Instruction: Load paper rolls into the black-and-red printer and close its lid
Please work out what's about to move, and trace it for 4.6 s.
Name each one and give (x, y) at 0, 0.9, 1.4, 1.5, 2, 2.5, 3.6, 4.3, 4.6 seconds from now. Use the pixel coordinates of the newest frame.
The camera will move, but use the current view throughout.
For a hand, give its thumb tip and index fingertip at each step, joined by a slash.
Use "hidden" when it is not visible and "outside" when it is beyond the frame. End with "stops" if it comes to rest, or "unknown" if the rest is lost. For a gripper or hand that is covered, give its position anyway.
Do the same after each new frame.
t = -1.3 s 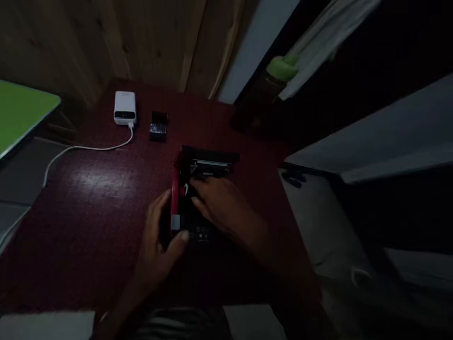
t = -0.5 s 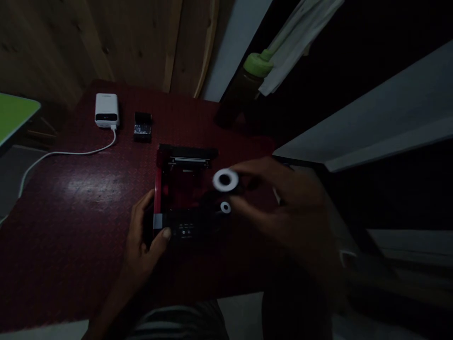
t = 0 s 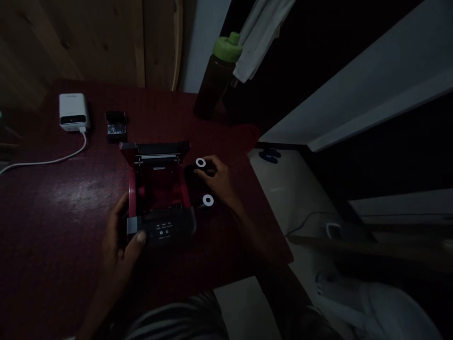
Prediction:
black-wrapped paper roll with white ends: (207, 201) (191, 199) (156, 193) (158, 192) (156, 192) hidden hidden hidden (160, 194)
left hand: (142, 224)/(127, 193) (143, 227)/(128, 194) (143, 227)/(128, 193) (144, 227)/(128, 193) (137, 226)/(125, 192) (119, 163)/(130, 171) (134, 210)/(128, 188) (136, 217)/(127, 191) (136, 216)/(128, 189)
right hand: (193, 170)/(198, 163) (199, 200)/(175, 185) (163, 192)/(151, 195) (161, 193)/(151, 194) (164, 207)/(145, 210) (174, 212)/(164, 219) (180, 227)/(183, 207) (186, 233)/(191, 204) (187, 231)/(189, 202)

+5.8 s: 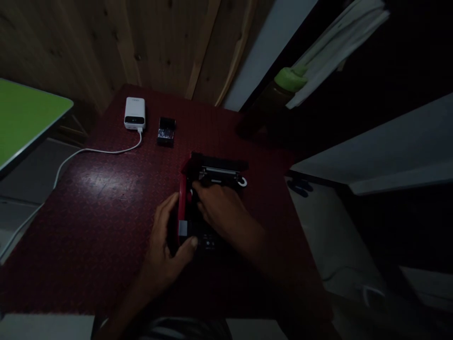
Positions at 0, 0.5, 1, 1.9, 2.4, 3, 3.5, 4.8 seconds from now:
black-wrapped paper roll with white ends: (242, 182) (242, 182) (242, 182) (261, 184) (206, 200) (201, 197) hidden hidden
black-wrapped paper roll with white ends: (196, 196) (269, 210) (243, 219) stops
left hand: (192, 233)/(179, 194) (191, 231)/(177, 194) (194, 229)/(179, 192) (196, 228)/(179, 192) (193, 232)/(180, 194) (192, 232)/(178, 194) (182, 200)/(169, 172) (195, 207)/(180, 180)
right hand: (205, 196)/(192, 192) (262, 215)/(257, 201) (238, 229)/(235, 214) (253, 191)/(256, 182) (220, 207)/(205, 201) (208, 199)/(195, 204) (211, 220)/(202, 227) (222, 232)/(208, 230)

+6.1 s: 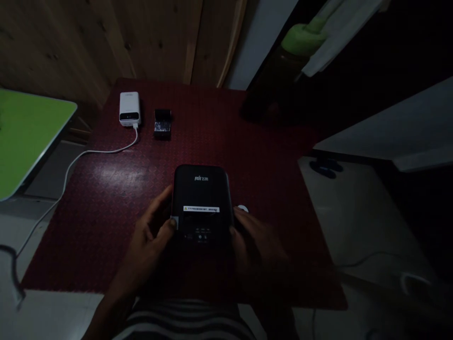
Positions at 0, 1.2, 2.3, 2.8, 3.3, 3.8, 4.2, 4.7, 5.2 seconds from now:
black-wrapped paper roll with white ends: hidden (195, 190) (238, 172) stops
black-wrapped paper roll with white ends: (242, 210) (242, 210) (242, 210) (243, 212) (204, 206) (195, 192) (199, 196) hidden hidden
left hand: (179, 211)/(173, 186) (180, 223)/(172, 187) (179, 219)/(171, 185) (179, 220)/(171, 185) (178, 222)/(170, 187) (180, 222)/(171, 186) (171, 210)/(167, 182) (184, 167)/(189, 160) (183, 202)/(174, 177)
right hand: (233, 228)/(230, 212) (200, 194)/(188, 192) (231, 175)/(235, 169) (242, 222)/(237, 205) (216, 213)/(201, 201) (197, 196)/(191, 199) (198, 215)/(182, 204) (210, 226)/(198, 226) (210, 236)/(201, 225)

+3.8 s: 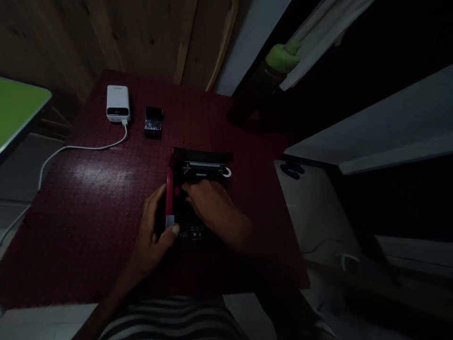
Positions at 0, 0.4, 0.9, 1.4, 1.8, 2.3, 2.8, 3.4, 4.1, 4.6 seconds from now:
black-and-red printer: (197, 196) (198, 197) (202, 206) (197, 206) (197, 206) (195, 207) (195, 203) (198, 197) stops
black-wrapped paper roll with white ends: (188, 192) (194, 195) hidden hidden hidden hidden (195, 201) (189, 192) (245, 211) (228, 218)
left hand: (175, 221)/(166, 186) (167, 209)/(161, 181) (184, 166)/(187, 160) (179, 202)/(168, 177) (175, 205)/(167, 181) (173, 216)/(167, 188) (174, 215)/(167, 185) (180, 230)/(166, 191) stops
right hand: (190, 195)/(183, 198) (193, 213)/(177, 204) (206, 224)/(194, 224) (205, 233)/(196, 223) (213, 232)/(212, 212) (213, 241)/(215, 214) (209, 244)/(217, 216) (191, 196)/(181, 194) (244, 215)/(239, 202) (225, 227)/(224, 209)

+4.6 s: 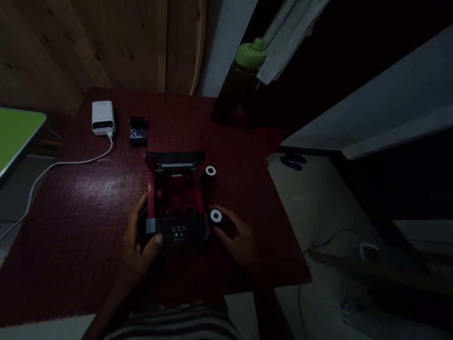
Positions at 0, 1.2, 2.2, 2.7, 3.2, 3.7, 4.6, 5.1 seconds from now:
black-wrapped paper roll with white ends: (210, 173) (171, 196) (174, 197) hidden hidden hidden (176, 203) (175, 196)
left hand: (161, 229)/(147, 194) (162, 231)/(147, 195) (155, 227)/(145, 194) (147, 164)/(152, 170) (155, 207)/(150, 185) (153, 219)/(149, 196) (156, 218)/(150, 195) (159, 226)/(147, 195)
right hand: (213, 226)/(212, 208) (179, 202)/(170, 202) (184, 213)/(163, 208) (186, 218)/(175, 221) (185, 226)/(174, 222) (203, 226)/(197, 210) (192, 239)/(209, 213) (179, 199)/(167, 197)

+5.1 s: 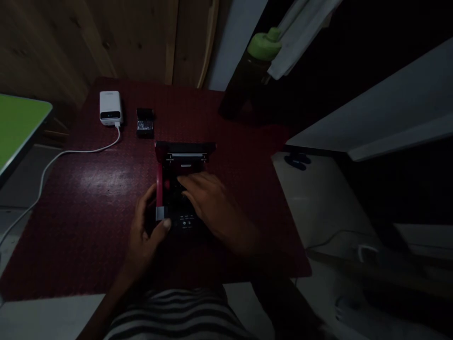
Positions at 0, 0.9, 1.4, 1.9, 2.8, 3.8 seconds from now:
black-wrapped paper roll with white ends: (183, 187) (176, 186) (229, 168) (223, 171) stops
black-wrapped paper roll with white ends: (221, 208) (221, 208) (221, 208) (221, 208) (181, 189) (181, 187)
right hand: (187, 189)/(175, 188) (183, 191)/(169, 181) (224, 172)/(230, 165) (234, 193)/(235, 178) (192, 195)/(179, 189) (185, 200)/(166, 206)

